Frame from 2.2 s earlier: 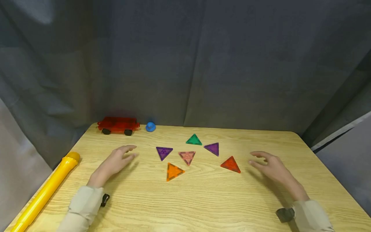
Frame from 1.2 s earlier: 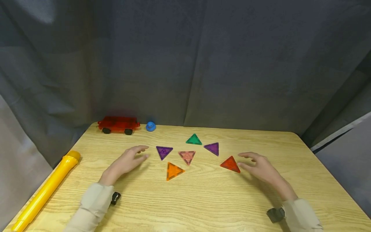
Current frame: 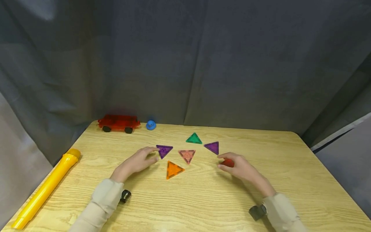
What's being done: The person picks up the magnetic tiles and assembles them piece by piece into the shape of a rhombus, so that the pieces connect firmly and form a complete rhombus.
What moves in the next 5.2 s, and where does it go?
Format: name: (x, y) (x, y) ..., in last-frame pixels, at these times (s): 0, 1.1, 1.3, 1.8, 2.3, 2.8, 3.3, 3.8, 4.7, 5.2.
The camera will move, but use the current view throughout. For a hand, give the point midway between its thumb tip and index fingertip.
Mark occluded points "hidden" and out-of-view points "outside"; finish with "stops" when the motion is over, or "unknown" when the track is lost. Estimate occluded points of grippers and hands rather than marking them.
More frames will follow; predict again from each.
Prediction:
purple triangular tile: (164, 151) (164, 151) (164, 151) (164, 150) (164, 150) (163, 152) (163, 154) (163, 157) (165, 164) (165, 164)
orange triangular tile: (173, 169) (173, 169) (173, 169) (173, 169) (173, 169) (174, 168) (176, 170) (178, 173) (181, 177) (181, 177)
left hand: (165, 152) (169, 155) (170, 156) (170, 156) (170, 156) (169, 157) (169, 159) (170, 163) (173, 169) (175, 164)
right hand: (222, 161) (199, 168) (196, 169) (189, 172) (188, 174) (190, 176) (192, 178) (195, 181) (196, 181) (189, 173)

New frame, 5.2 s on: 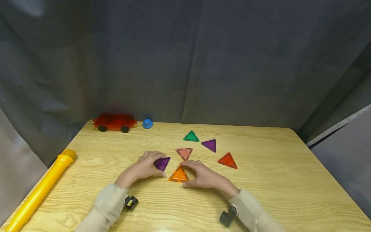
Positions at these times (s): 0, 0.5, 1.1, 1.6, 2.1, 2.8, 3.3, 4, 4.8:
purple triangular tile: (162, 163) (162, 163) (163, 165) (166, 167) (167, 169) (168, 170) (169, 173) stops
left hand: (172, 163) (171, 164) (172, 167) (175, 170) (176, 171) (176, 171) (175, 171) stops

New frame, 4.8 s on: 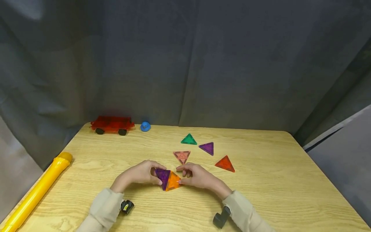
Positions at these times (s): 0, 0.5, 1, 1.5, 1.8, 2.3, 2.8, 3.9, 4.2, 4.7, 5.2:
pink triangular tile: (182, 156) (182, 156) (183, 158) (185, 165) (185, 165) (185, 165) (186, 166) (182, 171) (182, 171) (179, 171) (176, 172)
left hand: (170, 175) (170, 175) (170, 175) (170, 175) (170, 175) (170, 175) (170, 175) (170, 174) (173, 174) (177, 173) (179, 173)
right hand: (183, 174) (185, 165) (187, 168) (192, 167) (194, 165) (193, 162) (193, 164) (190, 166) (188, 165) (184, 168) (181, 172)

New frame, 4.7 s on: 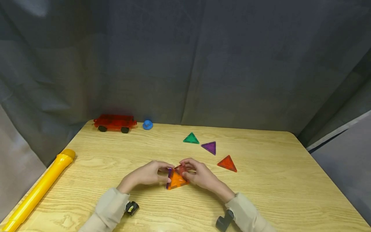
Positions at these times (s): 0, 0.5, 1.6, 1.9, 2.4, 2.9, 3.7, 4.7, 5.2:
purple triangular tile: (169, 176) (171, 177) (171, 178) (170, 178) (170, 177) (170, 177) (162, 171) (159, 169) (158, 168)
orange triangular tile: (177, 180) (177, 181) (178, 179) (177, 177) (176, 176) (175, 176) (167, 170) (164, 167) (163, 166)
pink triangular tile: (181, 170) (178, 171) (178, 172) (175, 170) (174, 169) (172, 169) (164, 163) (160, 161) (160, 160)
left hand: (179, 172) (181, 172) (180, 174) (181, 173) (181, 174) (180, 173) (172, 166) (167, 163) (167, 161)
right hand: (186, 167) (184, 171) (186, 170) (185, 170) (185, 171) (187, 171) (197, 171) (219, 163) (232, 163)

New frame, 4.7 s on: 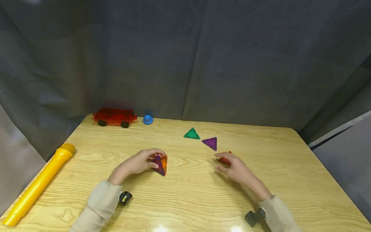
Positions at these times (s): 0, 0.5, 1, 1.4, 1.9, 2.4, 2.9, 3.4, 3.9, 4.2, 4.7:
red triangular tile: (226, 160) (228, 160) (228, 160) (226, 160) (219, 163) (210, 164) (198, 168) (191, 169) stops
right hand: (220, 160) (233, 159) (233, 160) (230, 161) (224, 163) (215, 165) (204, 169) (197, 170) (194, 171) (195, 169) (205, 162)

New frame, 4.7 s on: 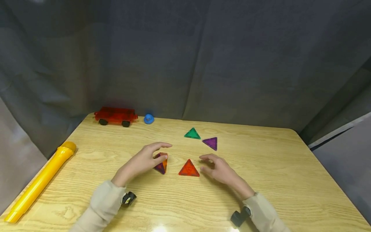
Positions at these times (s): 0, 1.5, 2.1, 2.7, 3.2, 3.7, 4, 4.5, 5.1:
red triangular tile: (189, 169) (190, 170) (190, 171) (190, 176) (191, 182) (193, 182) stops
purple triangular tile: (212, 142) (212, 143) (211, 150) (214, 157) (215, 160) (214, 160) (214, 160) (216, 161) (213, 166)
left hand: (176, 150) (198, 179) (197, 182) (196, 190) (196, 179) (195, 176) (195, 176) (195, 177) (196, 173)
right hand: (205, 162) (216, 152) (219, 157) (222, 166) (224, 160) (221, 156) (220, 156) (221, 158) (219, 161)

